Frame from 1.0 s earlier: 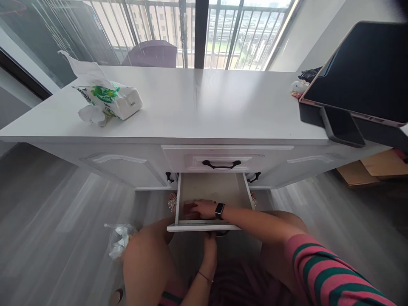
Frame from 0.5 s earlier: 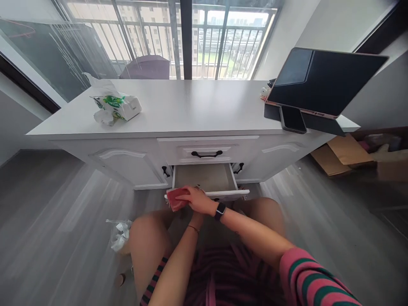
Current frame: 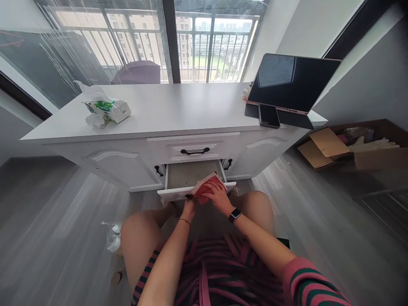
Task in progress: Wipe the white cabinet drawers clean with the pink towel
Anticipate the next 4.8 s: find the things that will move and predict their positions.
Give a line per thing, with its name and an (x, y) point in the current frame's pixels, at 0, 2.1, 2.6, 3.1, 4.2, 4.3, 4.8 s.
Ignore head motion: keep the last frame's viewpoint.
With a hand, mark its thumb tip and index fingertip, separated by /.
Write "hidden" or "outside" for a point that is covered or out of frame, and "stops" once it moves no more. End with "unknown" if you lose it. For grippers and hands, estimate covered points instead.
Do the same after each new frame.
pink towel: (208, 188) hidden (237, 178) (227, 195) (215, 288) (212, 296) (213, 286)
white drawer with black handle: (193, 193) (195, 179) (194, 174) (194, 168) stops
left hand: (199, 193)/(196, 192) (194, 184)/(190, 185) unknown

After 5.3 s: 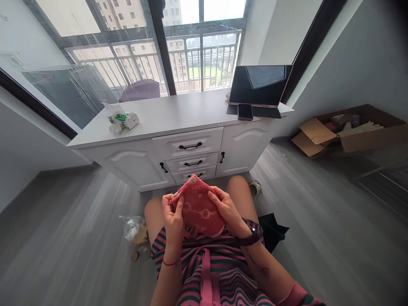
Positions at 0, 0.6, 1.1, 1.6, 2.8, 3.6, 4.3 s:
pink towel: (199, 207) (199, 209) (213, 199) (249, 175) (257, 160) (171, 167) (172, 145)
white drawer with black handle: (190, 144) (190, 144) (190, 144) (190, 144) (195, 168) (195, 175) (195, 177)
left hand: (182, 196)/(177, 201) (185, 194)/(181, 195) (184, 187)/(184, 185) (187, 155)/(184, 154) (192, 170)/(192, 171) (193, 175)/(194, 180) (193, 176)/(195, 182)
right hand: (208, 194)/(202, 191) (203, 203)/(199, 196) (218, 187)/(211, 187) (253, 173)/(248, 172) (248, 153)/(243, 152) (183, 169)/(172, 168) (178, 147)/(172, 145)

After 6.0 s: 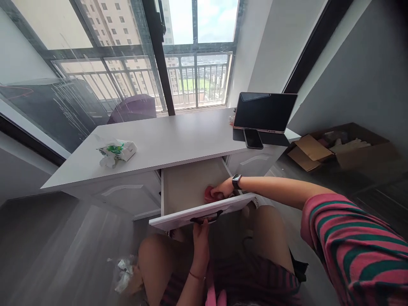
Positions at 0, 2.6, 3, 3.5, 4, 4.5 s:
pink towel: (212, 195) (180, 201) (228, 188) (233, 203) (238, 219) (226, 248)
white drawer with black handle: (204, 213) (203, 194) (202, 195) (197, 180) (196, 171) (196, 173)
left hand: (206, 219)/(204, 219) (178, 230)/(175, 229) (199, 205)/(196, 205) (196, 188)/(194, 188) (194, 173)/(192, 174) (223, 248)/(222, 241)
right hand: (224, 195)/(216, 195) (182, 200)/(171, 206) (230, 189)/(217, 191) unknown

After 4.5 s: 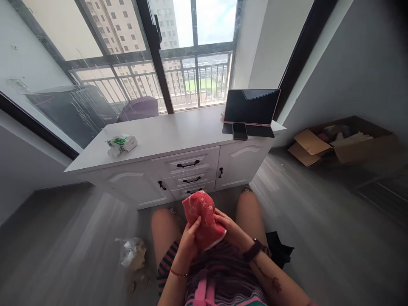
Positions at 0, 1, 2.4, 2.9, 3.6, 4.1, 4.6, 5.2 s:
pink towel: (204, 219) (202, 226) (181, 231) (183, 239) (179, 215) (183, 220) (184, 225) (177, 220)
white drawer with black handle: (191, 178) (191, 178) (191, 178) (191, 178) (191, 178) (191, 178) (190, 181) (194, 200)
left hand: (201, 220)/(202, 216) (192, 217)/(185, 205) (165, 232)/(162, 230) (161, 247)/(155, 237) (168, 217)/(170, 209) (179, 218)/(177, 214) (181, 221)/(179, 218) (174, 213)/(171, 211)
right hand: (213, 220)/(207, 212) (210, 222)/(208, 218) (192, 229)/(188, 227) (193, 241)/(191, 229) (205, 204)/(204, 202) (198, 188)/(195, 184) (196, 192)/(195, 184) (200, 213)/(198, 208)

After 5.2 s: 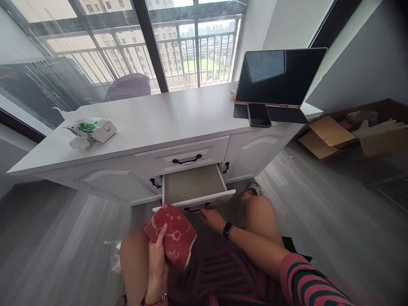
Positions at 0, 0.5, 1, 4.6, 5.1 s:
pink towel: (172, 235) (177, 187) (213, 191) hidden (162, 249)
white drawer with black handle: (195, 203) (199, 213) hidden (199, 217) (200, 216)
left hand: (167, 226)/(164, 221) (182, 182)/(179, 182) (215, 194)/(216, 190) unknown
right hand: (201, 217)/(199, 210) (197, 225)/(196, 224) unknown

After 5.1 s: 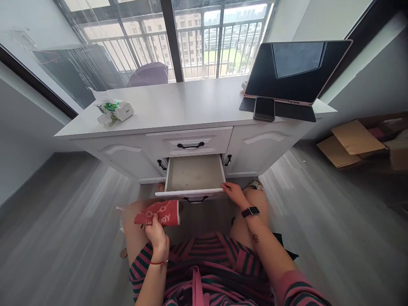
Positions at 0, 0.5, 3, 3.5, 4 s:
pink towel: (159, 213) (196, 195) (189, 192) (173, 182) (186, 183)
white drawer with black handle: (194, 195) (192, 193) (193, 186) (192, 177) (192, 162)
left hand: (155, 211)/(153, 210) (207, 198)/(203, 190) (193, 191)/(189, 189) (174, 179)/(169, 176) (185, 181)/(180, 176)
right hand: (223, 185)/(220, 187) (222, 184)/(220, 188) (216, 179)/(217, 184) (203, 180)/(199, 180) (203, 161)/(200, 162)

